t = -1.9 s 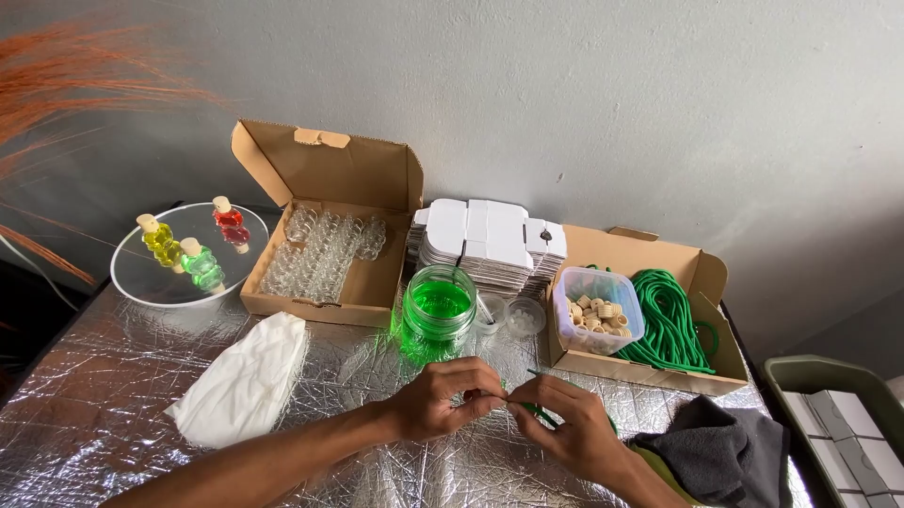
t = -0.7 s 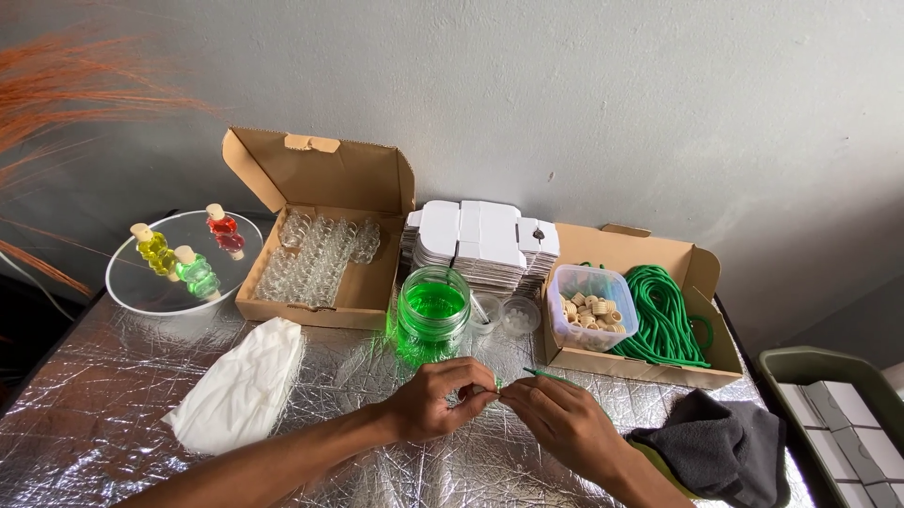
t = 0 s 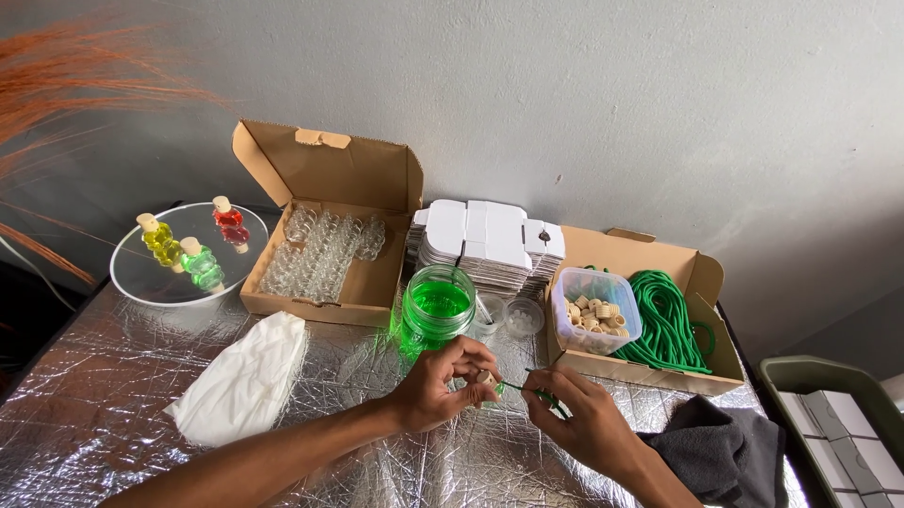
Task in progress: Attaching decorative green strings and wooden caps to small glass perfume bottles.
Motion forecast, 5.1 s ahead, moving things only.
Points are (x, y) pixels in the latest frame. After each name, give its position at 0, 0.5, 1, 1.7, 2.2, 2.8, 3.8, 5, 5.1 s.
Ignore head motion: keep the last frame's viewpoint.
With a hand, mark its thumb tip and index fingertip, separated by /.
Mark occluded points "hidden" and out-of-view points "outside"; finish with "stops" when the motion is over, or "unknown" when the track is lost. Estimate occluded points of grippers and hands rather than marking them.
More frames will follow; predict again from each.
short green cord: (548, 401) (542, 403) (537, 409) (537, 409) (538, 410) (575, 392) (532, 370) (553, 381) (553, 381)
wooden bottle cap: (484, 380) (488, 384) (489, 393) (492, 395) (491, 390) (493, 388) (502, 391) stops
left hand: (495, 395)/(489, 365) (496, 405)/(494, 382) (497, 415)/(495, 395) (495, 417)/(496, 389) (493, 411)/(496, 398) (497, 408)/(502, 382) (497, 421)/(503, 364) (492, 403)/(498, 393) (492, 402)/(499, 396)
right hand: (527, 401)/(527, 390) (520, 407)/(521, 397) (513, 410)/(516, 401) (510, 407)/(509, 393) (509, 406)/(507, 393) (518, 405)/(518, 398) (507, 410)/(526, 417) (510, 407)/(536, 417) (511, 406)/(535, 419)

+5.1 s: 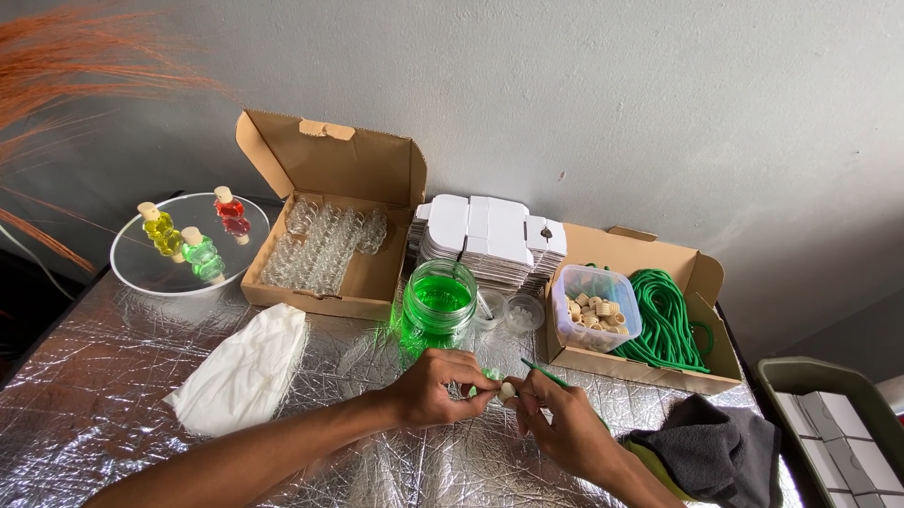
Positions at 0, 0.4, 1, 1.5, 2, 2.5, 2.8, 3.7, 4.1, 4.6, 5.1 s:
short green cord: (554, 378) (551, 377) (545, 376) (536, 415) (550, 404) (538, 421) (538, 423) (513, 405) (512, 390) (529, 385) (544, 381)
wooden bottle cap: (507, 389) (507, 394) (508, 401) (511, 404) (529, 399) (514, 410) (514, 410) hidden hidden hidden hidden
left hand: (492, 398)/(499, 392) (491, 400)/(496, 399) (491, 403)/(495, 400) (492, 408)/(496, 405) (490, 402)/(498, 399) (496, 419)/(503, 415) (495, 416)/(503, 411) (496, 402)/(501, 397) (496, 433)/(512, 376) (500, 414)/(505, 397) (501, 413)/(506, 398)
right hand: (511, 402)/(535, 416) (513, 401)/(525, 413) (509, 415)/(503, 398) (515, 419)/(496, 400) (536, 416)/(512, 391) (509, 424)/(501, 405) (509, 422)/(502, 405) (518, 426)/(522, 423) (502, 415)/(505, 413) (517, 398)/(515, 403) (575, 361)/(574, 368)

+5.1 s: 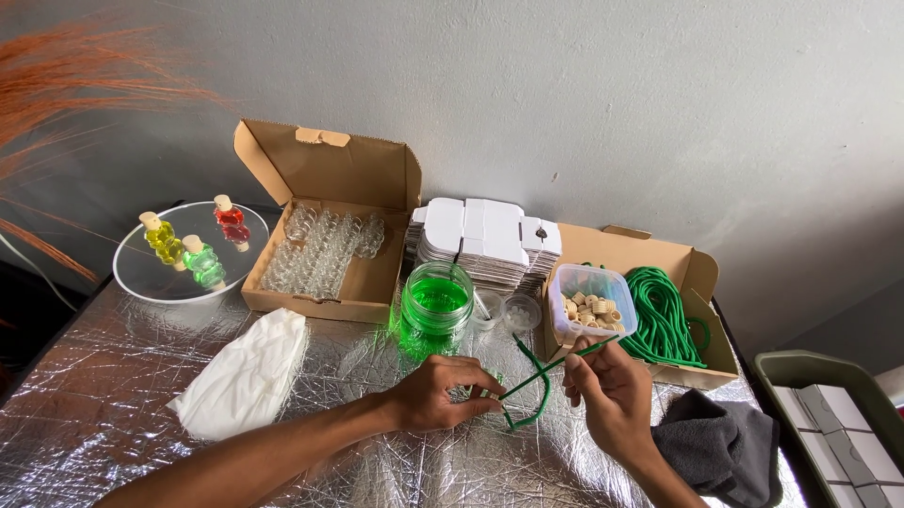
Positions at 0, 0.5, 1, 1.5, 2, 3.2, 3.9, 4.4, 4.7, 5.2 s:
short green cord: (540, 378) (526, 399) (531, 401) (519, 417) (544, 428) (520, 425) (522, 377) (529, 408) (534, 419) (492, 456)
wooden bottle cap: hidden hidden hidden hidden hidden hidden (470, 373) (468, 415) (472, 443) (468, 449)
left hand: (498, 411)/(503, 396) (493, 402)/(503, 389) (487, 388)/(497, 380) (494, 401)/(503, 390) (496, 407)/(499, 395) (492, 430)/(503, 421) (479, 382)/(487, 372) (464, 383)/(463, 391) (491, 406)/(494, 400) (497, 431)/(507, 381)
right hand: (570, 358)/(569, 365) (508, 414)/(507, 382) (568, 397)/(566, 414) (519, 413)/(505, 364) (526, 393)/(523, 400) (494, 446)/(504, 439) (568, 379)/(565, 417) (570, 389)/(567, 398) (563, 396)/(565, 402) (498, 415)/(497, 406)

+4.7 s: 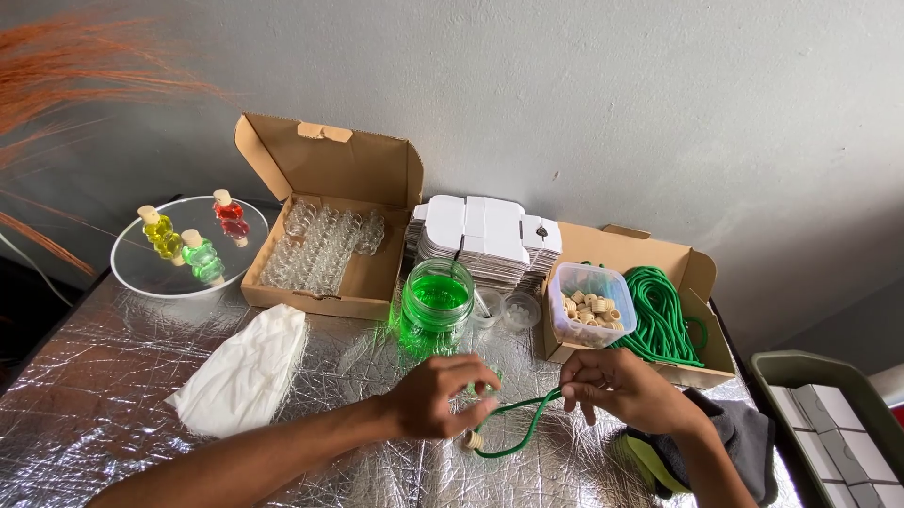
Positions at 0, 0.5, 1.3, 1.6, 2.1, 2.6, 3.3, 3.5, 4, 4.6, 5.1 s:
short green cord: (534, 416) (492, 453) (483, 426) (481, 422) (483, 421) (482, 417) (484, 420) (485, 423) (486, 421) (489, 427) (493, 431)
left hand: (492, 404)/(494, 397) (497, 429)/(507, 379) (495, 395)/(502, 381) (494, 390)/(501, 371) (494, 397)/(500, 380) (496, 391)/(496, 383) (495, 397)/(498, 387) (496, 399)/(497, 391) (496, 400)/(499, 389) (498, 410)/(498, 405) (496, 409)/(501, 400)
right hand: (563, 393)/(565, 400) (498, 412)/(498, 403) (512, 390)/(502, 379) (523, 382)/(507, 366) (508, 391)/(506, 389) (514, 389)/(515, 383) (511, 394)/(507, 378) (511, 397)/(502, 382) (516, 398)/(508, 389) (511, 408)/(507, 408) (508, 408)/(508, 407)

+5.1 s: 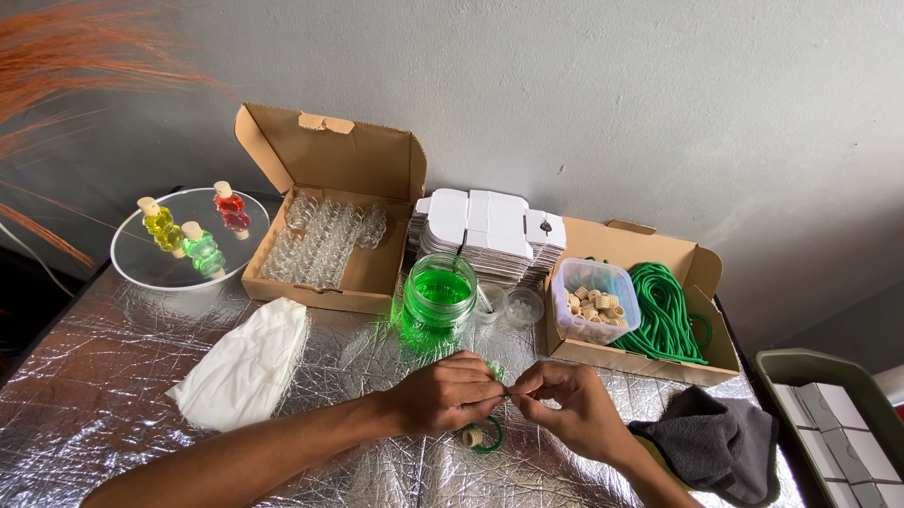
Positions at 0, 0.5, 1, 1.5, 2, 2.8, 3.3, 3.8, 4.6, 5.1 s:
right hand: (511, 405)/(511, 404) (604, 329)/(596, 312) (604, 316)/(610, 291) (610, 297)/(585, 308) (597, 294)/(600, 303) (593, 288)/(600, 291) (590, 283)/(586, 293) (594, 278)/(600, 299) (586, 298)/(590, 303) (584, 292)/(588, 302)

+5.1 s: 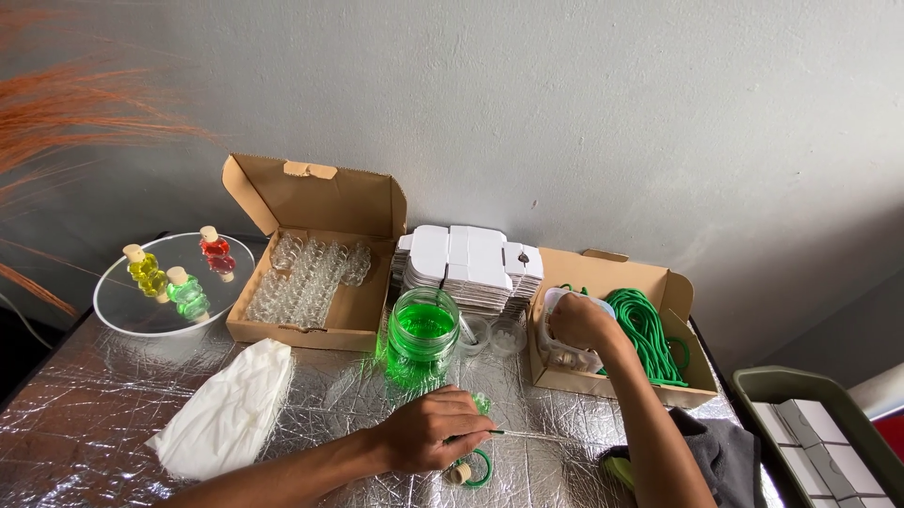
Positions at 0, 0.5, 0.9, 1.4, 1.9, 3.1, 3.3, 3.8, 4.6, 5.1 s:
right hand: (564, 318)/(569, 327) (557, 315)/(566, 329) (563, 323)/(575, 330) (571, 317)/(578, 323) (560, 310)/(571, 323) (553, 309)/(563, 324) (553, 310)/(560, 327) (566, 317)/(550, 332) (559, 312)/(569, 330) (572, 299)/(568, 300)

